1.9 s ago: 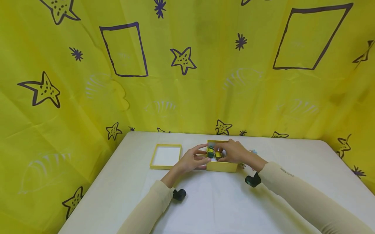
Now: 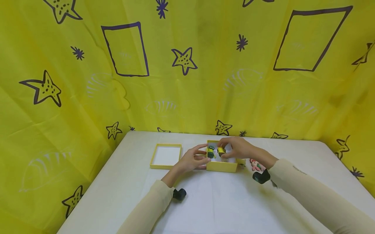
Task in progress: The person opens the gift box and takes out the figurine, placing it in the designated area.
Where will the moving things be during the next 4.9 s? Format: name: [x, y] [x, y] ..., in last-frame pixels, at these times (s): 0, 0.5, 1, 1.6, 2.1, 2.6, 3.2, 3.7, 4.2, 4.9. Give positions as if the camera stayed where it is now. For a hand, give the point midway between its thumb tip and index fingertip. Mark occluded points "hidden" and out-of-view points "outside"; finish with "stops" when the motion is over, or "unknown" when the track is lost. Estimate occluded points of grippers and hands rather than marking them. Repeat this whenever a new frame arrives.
yellow and black toy truck: [221, 151] [222, 149] [225, 147] [236, 150] [243, 152] [251, 158] [258, 164] [260, 170] [261, 174] [264, 178]
right hand: [222, 153] [223, 151] [227, 149] [238, 151] [245, 155] [253, 162] [261, 166] [263, 172] [263, 176] [266, 179]

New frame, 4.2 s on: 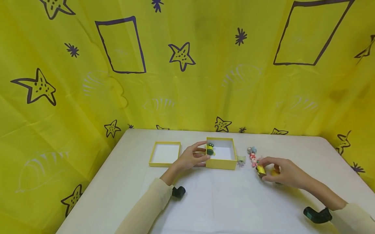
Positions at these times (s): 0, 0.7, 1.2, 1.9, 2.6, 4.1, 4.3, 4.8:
right hand: [263, 173] [266, 176] [265, 178] [265, 178] [264, 169] [232, 145] [229, 144] [222, 145]

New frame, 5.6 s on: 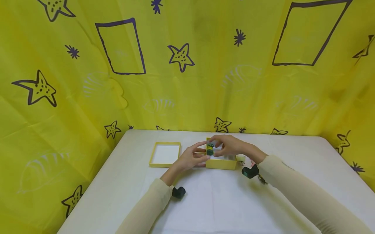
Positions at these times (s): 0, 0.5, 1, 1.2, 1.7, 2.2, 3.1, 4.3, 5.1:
green and yellow toy vehicle: [210, 150] [210, 149] [210, 149] [210, 149] [210, 149] [211, 149] [213, 147] [224, 143] [243, 145]
right hand: [214, 150] [213, 149] [211, 150] [211, 151] [211, 150] [212, 151] [215, 149] [226, 145] [245, 147]

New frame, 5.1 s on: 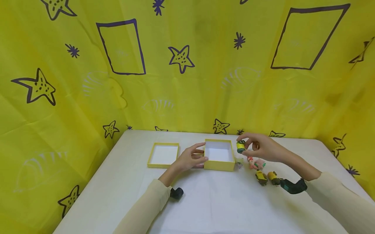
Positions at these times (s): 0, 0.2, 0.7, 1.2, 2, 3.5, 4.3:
green and yellow toy vehicle: [241, 146] [245, 148] [250, 156] [251, 164] [247, 173] [246, 176] [247, 176]
left hand: [209, 151] [209, 151] [209, 151] [209, 151] [209, 151] [209, 151] [204, 142]
right hand: [243, 149] [247, 151] [252, 158] [253, 166] [250, 174] [248, 176] [249, 155]

